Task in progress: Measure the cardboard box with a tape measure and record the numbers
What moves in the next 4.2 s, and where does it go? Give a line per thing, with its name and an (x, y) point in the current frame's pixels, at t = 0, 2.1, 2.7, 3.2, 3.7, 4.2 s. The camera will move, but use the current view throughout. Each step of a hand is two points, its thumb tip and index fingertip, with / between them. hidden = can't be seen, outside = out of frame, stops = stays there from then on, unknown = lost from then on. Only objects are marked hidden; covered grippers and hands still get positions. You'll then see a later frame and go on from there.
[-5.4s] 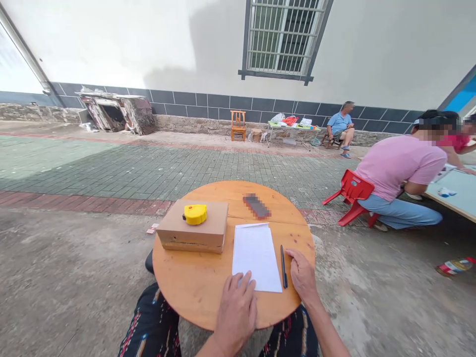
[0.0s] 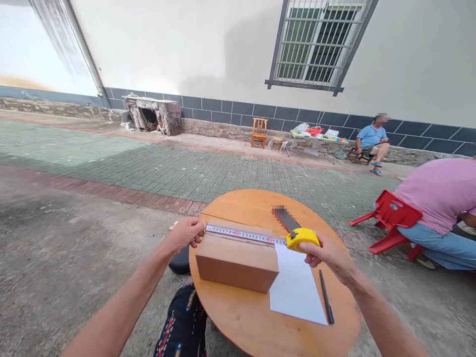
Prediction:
yellow tape measure: (303, 240) hidden hidden hidden hidden (247, 226)
brown cardboard box: (237, 258) (237, 258) (237, 258) (237, 253) (242, 238) (241, 223)
left hand: (206, 227)/(202, 234) (250, 223)/(241, 228) (237, 263)/(240, 271) (236, 262)/(238, 270) (245, 227)/(247, 233) (250, 200)/(245, 204)

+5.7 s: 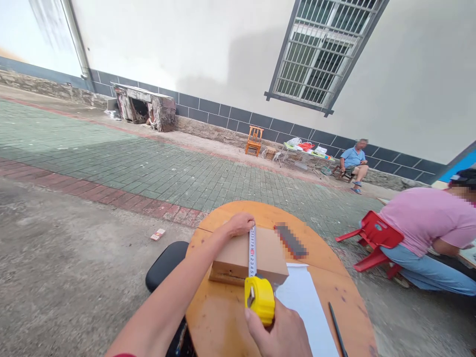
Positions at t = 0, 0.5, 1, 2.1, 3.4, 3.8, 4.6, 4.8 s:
yellow tape measure: (260, 298) (277, 270) (255, 250) stops
black pen: (337, 330) hidden hidden (339, 340) (349, 343) (340, 340) stops
left hand: (261, 225)/(254, 226) (195, 287)/(202, 277) (185, 322)/(190, 303) outside outside outside stops
right hand: (253, 307)/(259, 320) (279, 285)/(277, 276) (282, 265)/(274, 241) (349, 342)/(334, 336) (329, 326)/(320, 329) (322, 324)/(315, 330) stops

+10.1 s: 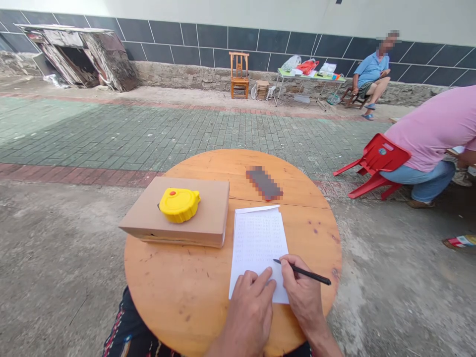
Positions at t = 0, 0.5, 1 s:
right hand: (283, 259)/(280, 264) (284, 262)/(280, 267) (292, 264)/(280, 246)

